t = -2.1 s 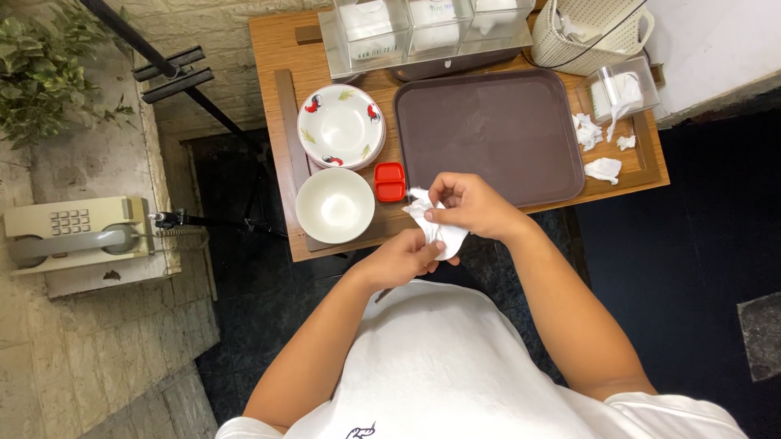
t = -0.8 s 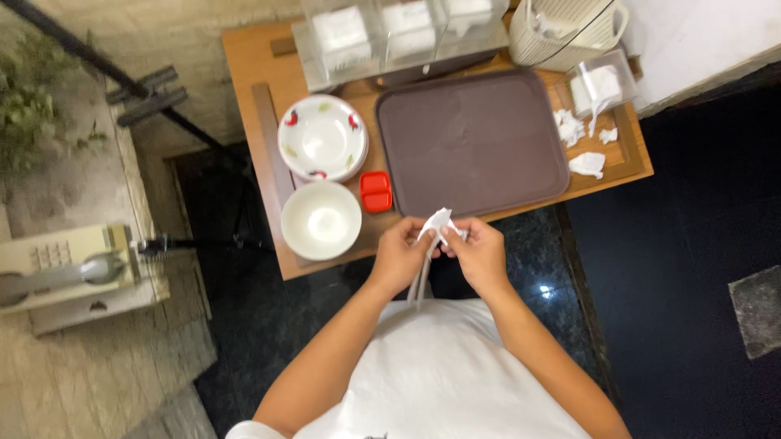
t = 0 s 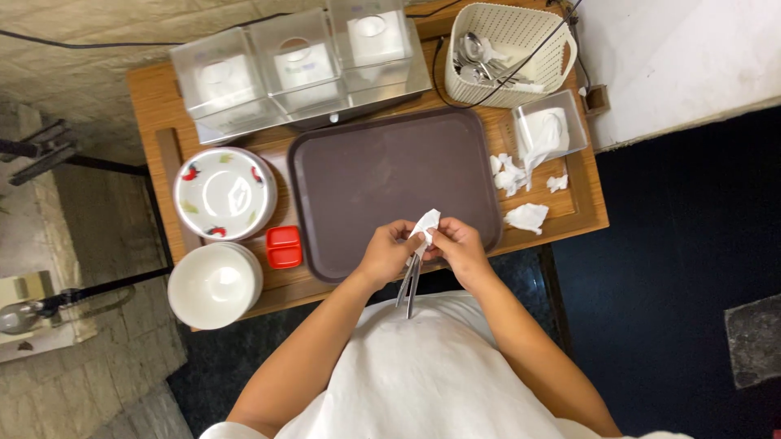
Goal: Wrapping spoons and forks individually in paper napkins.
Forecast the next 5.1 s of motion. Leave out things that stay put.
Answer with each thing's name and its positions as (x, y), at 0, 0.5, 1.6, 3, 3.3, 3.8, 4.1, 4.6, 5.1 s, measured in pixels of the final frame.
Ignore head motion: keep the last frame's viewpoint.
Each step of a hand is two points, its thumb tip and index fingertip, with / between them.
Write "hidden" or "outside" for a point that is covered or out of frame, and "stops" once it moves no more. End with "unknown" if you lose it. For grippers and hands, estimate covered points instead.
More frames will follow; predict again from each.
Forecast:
spoon and fork in white napkin: (421, 246) (434, 240) (446, 228) (446, 236) (445, 236) (446, 239) (447, 239) (454, 228) (467, 222)
left hand: (423, 232)/(425, 234) (434, 219)/(436, 227) (421, 214)/(418, 214) (436, 209)/(432, 210) (440, 223)/(433, 216) (441, 224)/(436, 207) (441, 225)/(440, 218) (444, 209)/(443, 205) (458, 202)/(452, 196)
right hand: (430, 230)/(428, 230) (440, 217)/(439, 225) (444, 203)/(443, 212) (440, 210)/(441, 208) (441, 213)/(435, 215) (437, 226)/(437, 228) (445, 226)/(439, 225) (446, 214)/(439, 220) (462, 227)/(464, 222)

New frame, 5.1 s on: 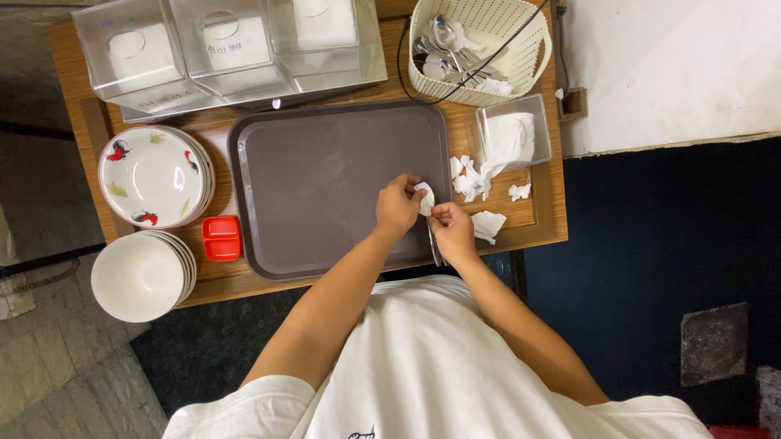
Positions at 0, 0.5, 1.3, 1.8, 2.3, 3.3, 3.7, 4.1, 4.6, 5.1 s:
spoon and fork in white napkin: (428, 213) (445, 206) (439, 198) stops
white paper napkin: hidden hidden hidden hidden hidden hidden hidden (386, 238) (284, 246) (244, 223)
metal spoon: hidden hidden hidden hidden hidden (530, 50) (560, 126) (428, 231) (322, 246) (274, 244)
left hand: (423, 190)/(418, 183) (442, 183)/(433, 172) (452, 142)/(447, 138) (428, 160)/(421, 156) (425, 166)/(420, 159) (410, 178)/(404, 171) (445, 184)/(435, 164) (387, 229)/(388, 226) (275, 240)/(271, 235) (239, 225)/(241, 225)
right hand: (428, 216)/(432, 211) (448, 215)/(449, 206) (454, 75)/(462, 70) (472, 55)/(476, 58) (478, 73)/(470, 62) (510, 55)/(520, 52) (523, 119)/(531, 122) (402, 237)/(401, 234) (291, 256)/(301, 247) (242, 231)/(257, 243)

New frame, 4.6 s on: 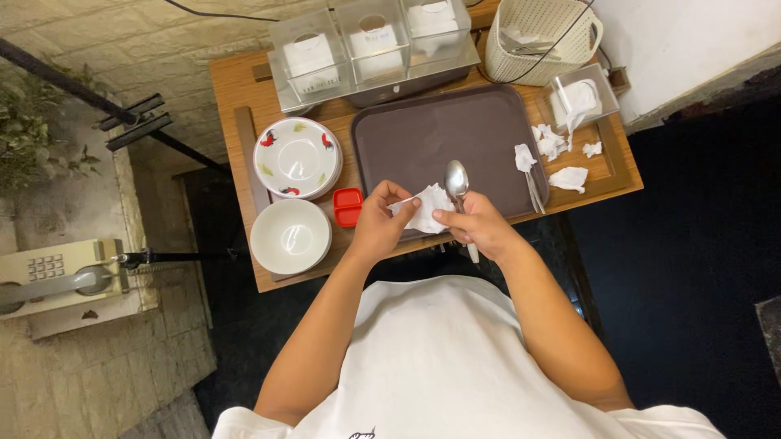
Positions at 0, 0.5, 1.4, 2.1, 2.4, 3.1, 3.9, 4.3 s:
white paper napkin: (425, 209) (379, 198) (382, 213) (427, 203) (417, 197) (446, 174) (442, 170) (451, 163)
metal spoon: (461, 202) (408, 213) hidden (481, 182) (463, 164) (462, 196) (458, 191) (461, 189)
left hand: (418, 202)/(410, 201) (375, 201)/(372, 204) (363, 211)/(375, 198) (413, 199)/(415, 198) (408, 192)/(406, 193) (447, 176)/(435, 173) (442, 175)/(439, 167) (447, 169)/(446, 160)
right hand: (435, 214)/(437, 209) (382, 203)/(389, 216) (421, 234)/(407, 202) (464, 191)/(469, 199) (468, 184)/(460, 167) (499, 155)/(498, 153) (533, 65)/(526, 60) (603, 120)/(601, 123)

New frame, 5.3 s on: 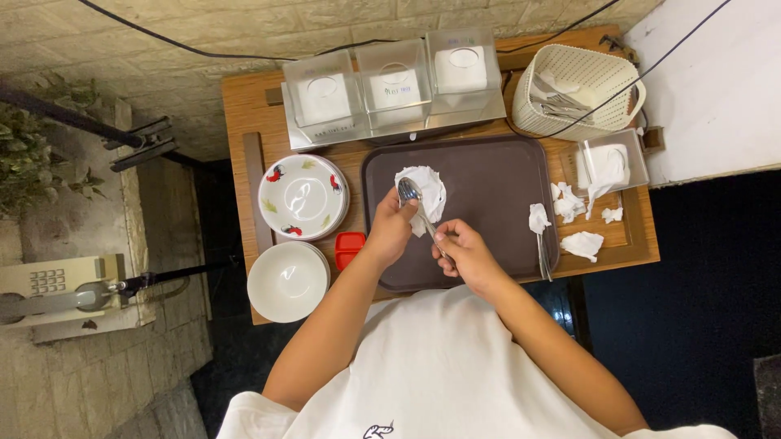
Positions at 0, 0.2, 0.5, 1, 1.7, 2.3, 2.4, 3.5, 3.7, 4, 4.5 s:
white paper napkin: (423, 194) (416, 197) (408, 200) (418, 197) (437, 211) (424, 221) (424, 220) (442, 213) stops
metal spoon: (423, 219) (430, 212) (425, 217) (429, 227) (442, 246) (443, 259) (445, 264) (455, 254) stops
metal fork: (428, 223) (434, 214) (430, 221) (433, 231) (444, 249) (448, 275) (450, 278) (457, 259) stops
left hand: (414, 199)/(420, 188) (406, 196)/(415, 187) (396, 186)/(411, 183) (417, 201)/(421, 191) (434, 213)/(443, 203) (430, 220)/(444, 203) (426, 220)/(442, 203) (435, 218)/(448, 200) (437, 220)/(438, 213) (440, 215)/(437, 216) (432, 207)/(426, 195)
right hand: (438, 235)/(439, 236) (447, 230)/(446, 230) (443, 233)/(443, 232) (441, 241)/(442, 241) (452, 202)/(451, 202) (439, 230)/(427, 213) (444, 234)/(426, 213) (448, 213)/(446, 223) stops

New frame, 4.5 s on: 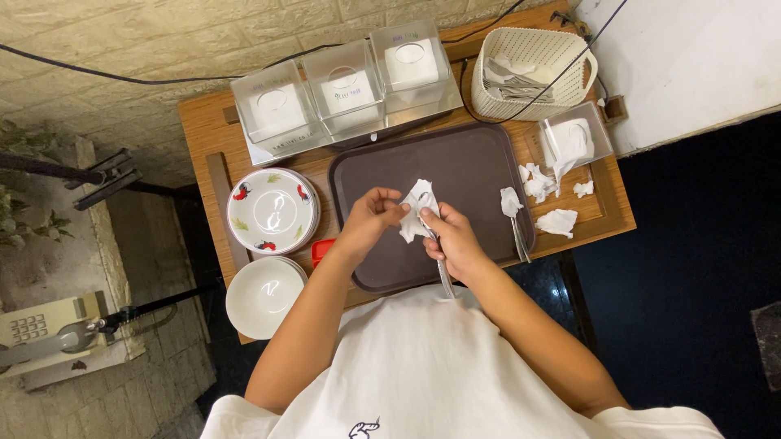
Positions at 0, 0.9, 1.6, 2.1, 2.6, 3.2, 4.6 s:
white paper napkin: (419, 210) (419, 211) (412, 207) (403, 204) (403, 203) stops
metal spoon: (437, 249) (434, 252) (419, 248) (418, 241) stops
metal fork: (441, 254) (438, 256) (423, 251) (423, 245) (424, 246) (422, 246) (418, 244)
left hand: (404, 205)/(398, 195) (414, 213)/(417, 213) (411, 208)/(409, 211) (402, 202)/(397, 204) (402, 199)/(397, 201) (410, 205)/(407, 201) (409, 202)/(403, 198)
right hand: (425, 210)/(421, 216) (422, 216)/(421, 222) (426, 209)/(404, 215) (403, 238)/(424, 209) (417, 217)/(418, 218) (419, 215)/(417, 214) (406, 235)/(412, 209)

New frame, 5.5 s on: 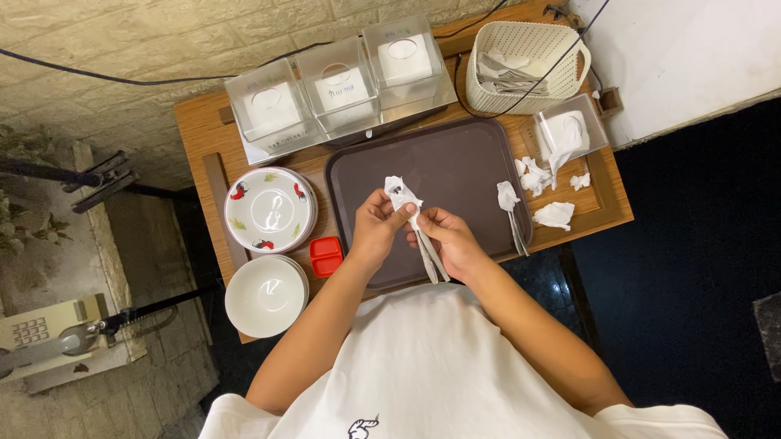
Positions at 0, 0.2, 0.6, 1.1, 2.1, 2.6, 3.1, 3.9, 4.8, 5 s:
white paper napkin: (403, 199) (404, 199) (405, 194) (403, 193) (448, 214) (461, 214) (476, 208) (482, 218) (482, 239) (459, 222)
metal spoon: (420, 243) (418, 245) (420, 241) (415, 244) (432, 264) (466, 264) (482, 257) (477, 263) (471, 268) (460, 259)
metal fork: (427, 243) (426, 245) (425, 242) (420, 246) (435, 267) (471, 266) (488, 259) (481, 265) (474, 271) (464, 262)
left hand: (412, 203)/(406, 201) (413, 208)/(408, 201) (415, 203)/(410, 198) (412, 199)/(423, 196) (455, 221)/(461, 228) (471, 222)/(480, 220) (479, 220)/(487, 210) (489, 219)/(496, 219) (481, 223)/(493, 235) (462, 216)/(468, 217)
right hand: (422, 216)/(418, 218) (422, 218)/(413, 225) (420, 216)/(414, 225) (418, 220)/(408, 227) (448, 204)/(436, 195) (476, 231)/(464, 212) (494, 238)/(481, 219) (486, 212)/(480, 205) (474, 219)/(477, 223) (480, 212)/(478, 202)

